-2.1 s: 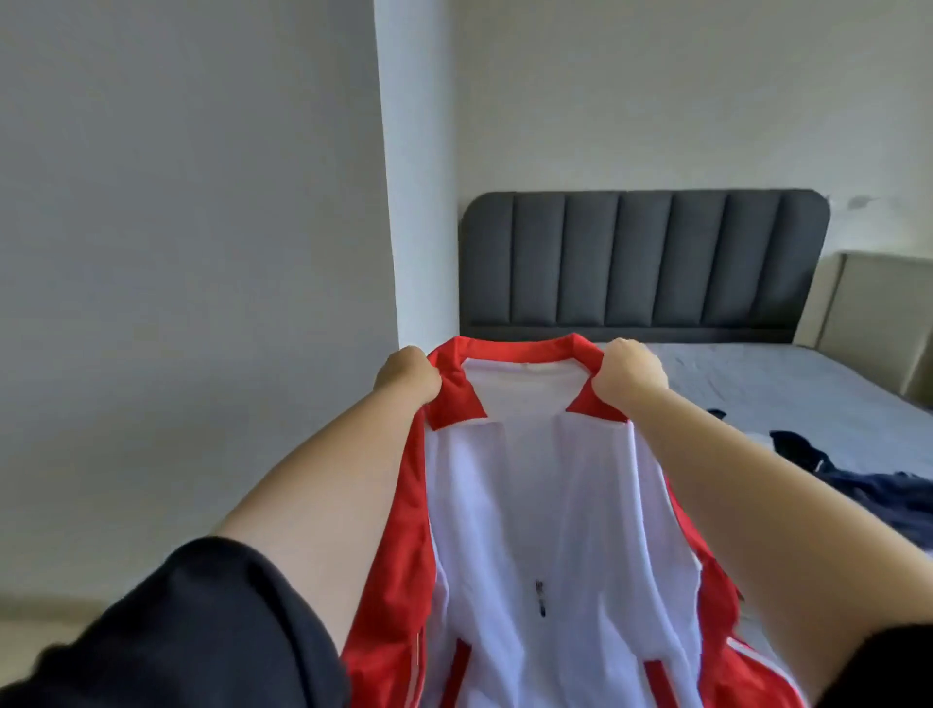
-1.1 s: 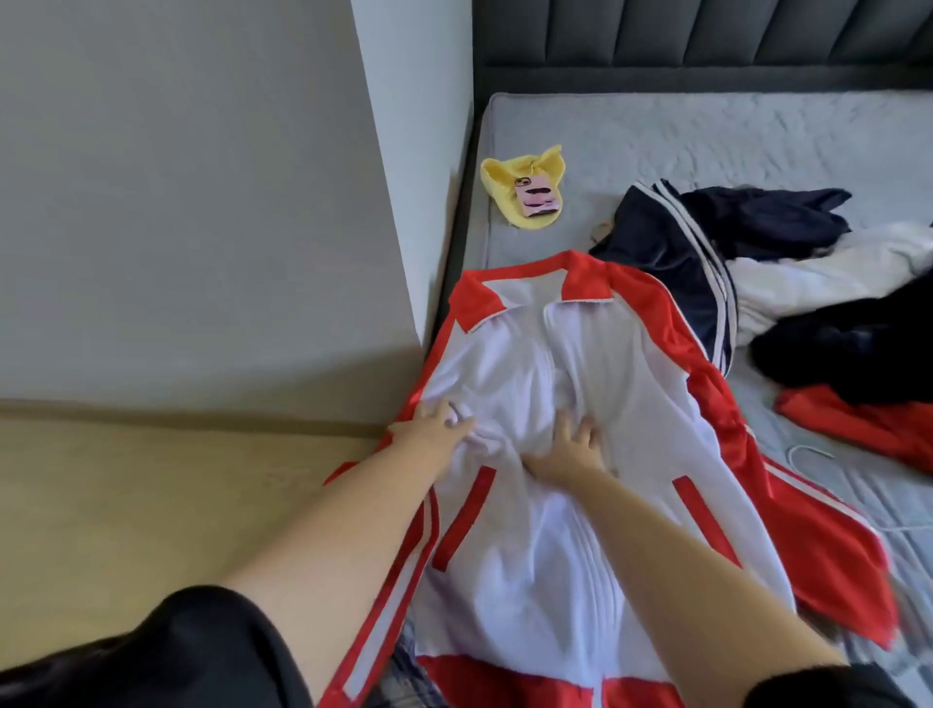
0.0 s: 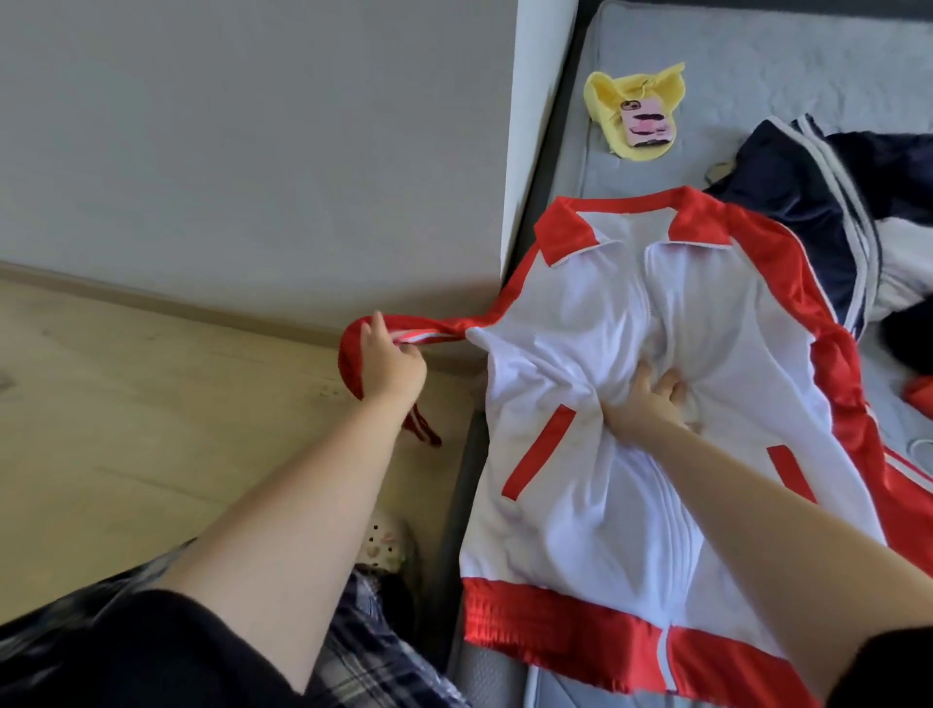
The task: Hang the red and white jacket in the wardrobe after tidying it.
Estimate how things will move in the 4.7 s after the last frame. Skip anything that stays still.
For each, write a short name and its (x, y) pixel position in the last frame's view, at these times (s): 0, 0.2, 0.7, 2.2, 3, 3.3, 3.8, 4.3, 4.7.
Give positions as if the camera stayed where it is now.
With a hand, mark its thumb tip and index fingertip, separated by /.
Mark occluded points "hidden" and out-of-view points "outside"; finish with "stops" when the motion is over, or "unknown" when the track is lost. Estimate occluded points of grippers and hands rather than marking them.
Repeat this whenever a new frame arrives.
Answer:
red and white zip jacket: (656, 431) (662, 437) (647, 434) (640, 434) (629, 428) (641, 445) (651, 448) stops
white wire hanger: outside outside outside outside outside outside (751, 375) (801, 350) (733, 330)
left hand: (402, 343)/(376, 311) (516, 424)/(487, 404) (447, 494)/(440, 472) (815, 557)/(818, 500) (791, 577)/(809, 525) (760, 512)/(791, 513) (596, 385)/(584, 353) (603, 344)/(591, 322) (596, 316)/(603, 307)
right hand: (587, 392)/(646, 361) (594, 401)/(646, 368) (590, 480)/(617, 434) outside outside outside (765, 405)/(730, 401) (828, 314)/(813, 358) (767, 310)/(769, 321)

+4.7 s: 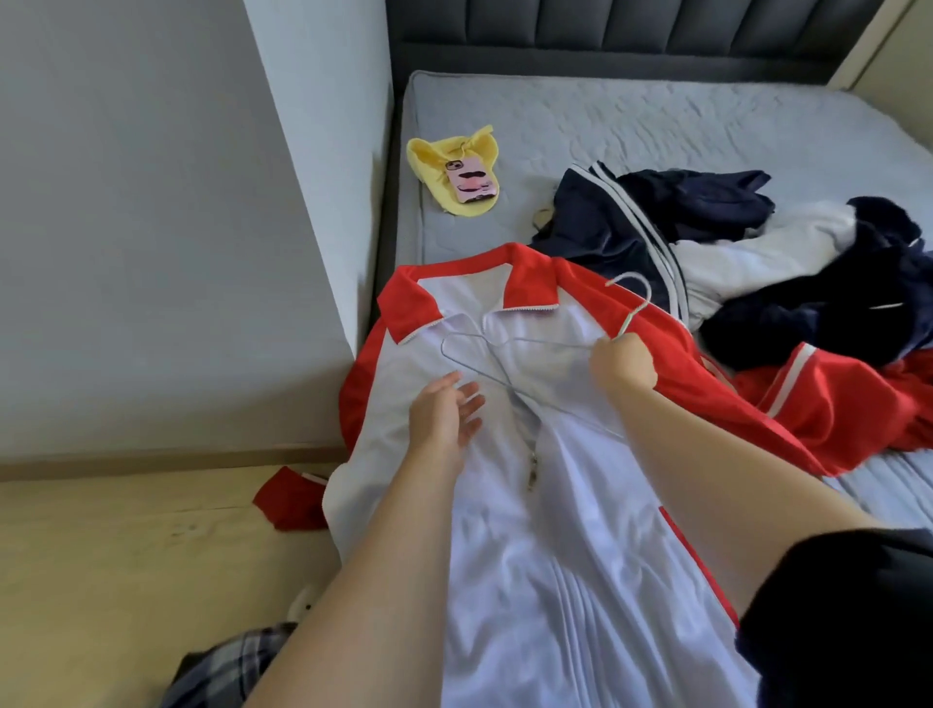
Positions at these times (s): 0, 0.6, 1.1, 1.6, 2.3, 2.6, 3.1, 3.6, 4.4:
red and white zip jacket: (542, 504) (534, 468) (535, 475) (538, 476) (529, 505) (530, 522) (528, 530) (535, 513) (536, 504)
white wire hanger: (583, 372) (574, 389) (573, 388) (601, 299) (484, 340) (480, 352) (392, 355) (396, 369) (399, 371)
left hand: (456, 386)/(462, 373) (449, 318)/(451, 296) (408, 347)/(414, 362) (394, 355)/(395, 331) (446, 427)/(483, 406) (367, 393)/(358, 396) (355, 384)/(364, 389) (339, 396)/(350, 404) (348, 390)/(371, 382)
right hand: (608, 343)/(613, 351) (589, 358)/(594, 369) (593, 357)/(594, 370) (642, 256)/(633, 278) (467, 288)/(483, 322) (438, 322)/(476, 330) (442, 315)/(441, 306) (539, 361)/(559, 359) (616, 295)/(598, 287)

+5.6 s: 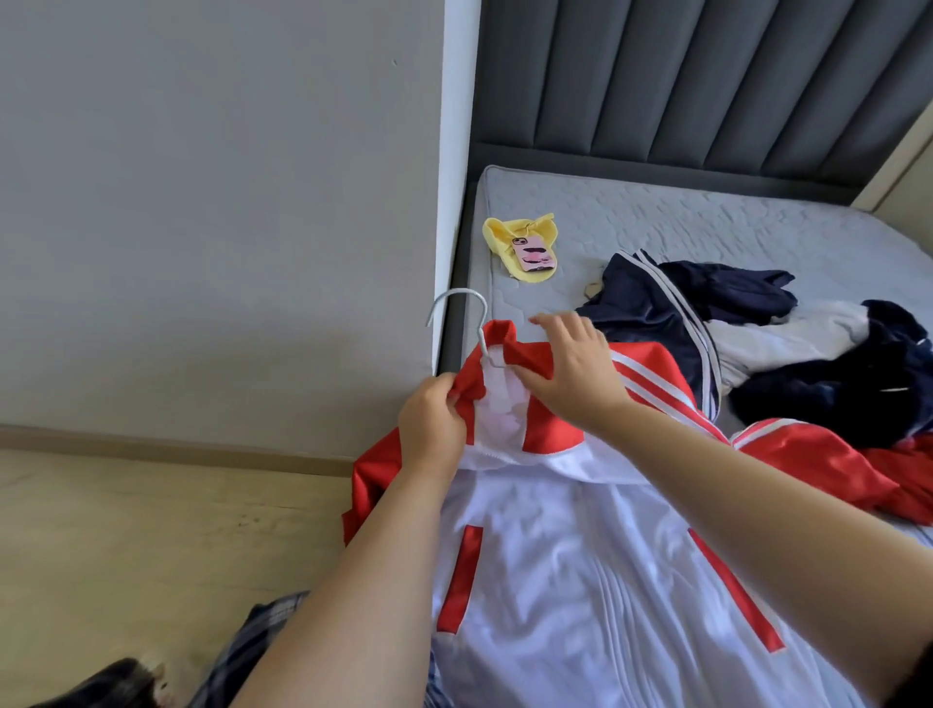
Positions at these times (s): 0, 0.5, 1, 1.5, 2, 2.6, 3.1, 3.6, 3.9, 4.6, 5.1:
red and white zip jacket: (583, 526) (546, 488) hidden hidden hidden hidden hidden hidden hidden hidden hidden
white wire hanger: (499, 391) (408, 293) hidden hidden hidden hidden hidden hidden hidden hidden hidden
left hand: (438, 399)/(458, 396) (330, 285)/(347, 291) unknown
right hand: (515, 366)/(530, 334) (465, 248)/(473, 265) unknown

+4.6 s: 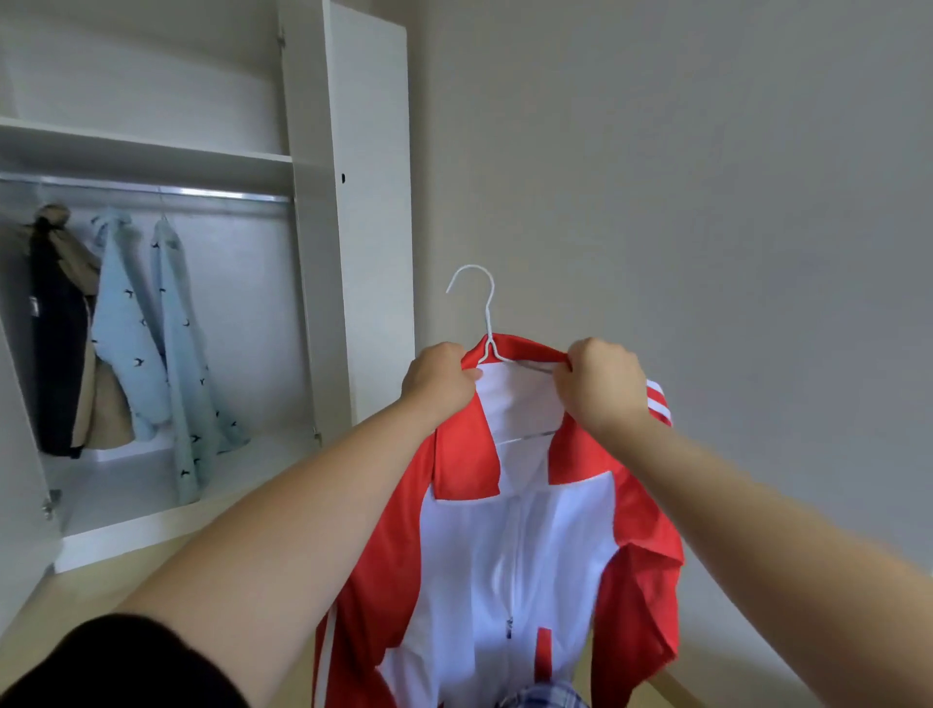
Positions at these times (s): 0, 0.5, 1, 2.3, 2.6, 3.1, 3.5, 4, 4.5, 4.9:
red and white zip jacket: (513, 569) (539, 578) (587, 564) outside outside outside outside outside outside outside
white wire hanger: (503, 394) (537, 385) (584, 345) outside outside outside outside outside stops
left hand: (474, 366)/(461, 375) (510, 365)/(494, 375) (546, 373)/(527, 372) outside/(869, 14) outside outside outside outside outside outside
right hand: (576, 367)/(582, 381) (579, 392)/(579, 390) (639, 323)/(645, 335) outside outside outside outside outside outside outside

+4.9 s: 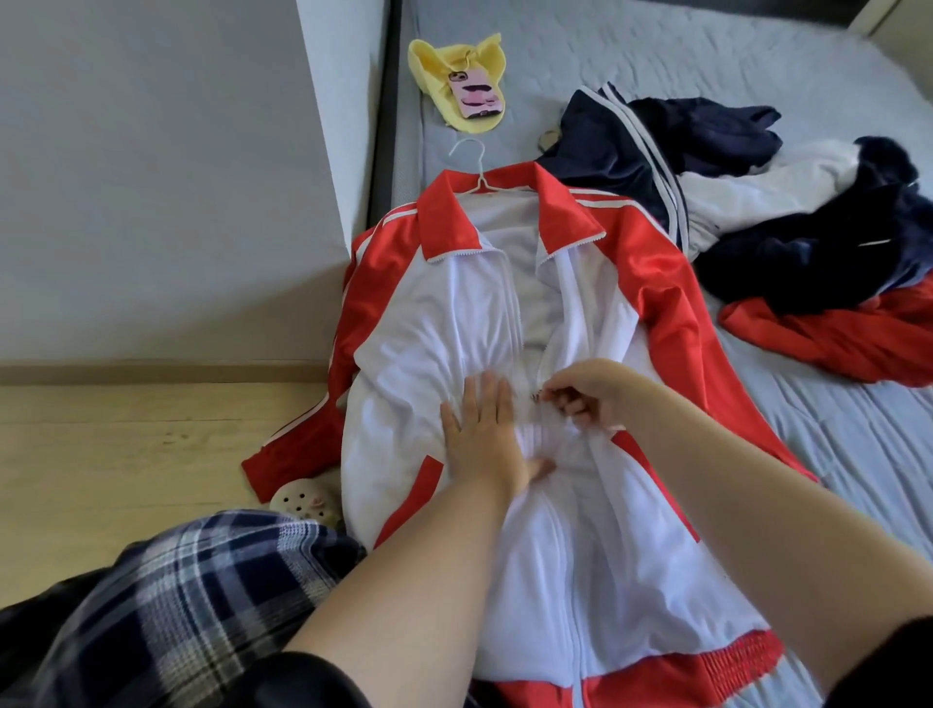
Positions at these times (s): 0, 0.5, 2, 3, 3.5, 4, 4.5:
red and white zip jacket: (542, 438) (539, 431) (535, 433) (535, 390) (522, 379) (528, 382) (533, 384)
left hand: (552, 452)/(498, 372) (541, 395)/(501, 387) (522, 421)/(503, 419) (522, 296)/(506, 307) (506, 319)/(495, 342) (500, 313)/(500, 337) (514, 310)/(518, 302)
right hand: (545, 396)/(544, 404) (536, 362)/(539, 365) (539, 354)/(550, 349) (543, 264)/(546, 263) (530, 175)/(523, 182) (554, 223)/(562, 199) (569, 226)/(574, 230)

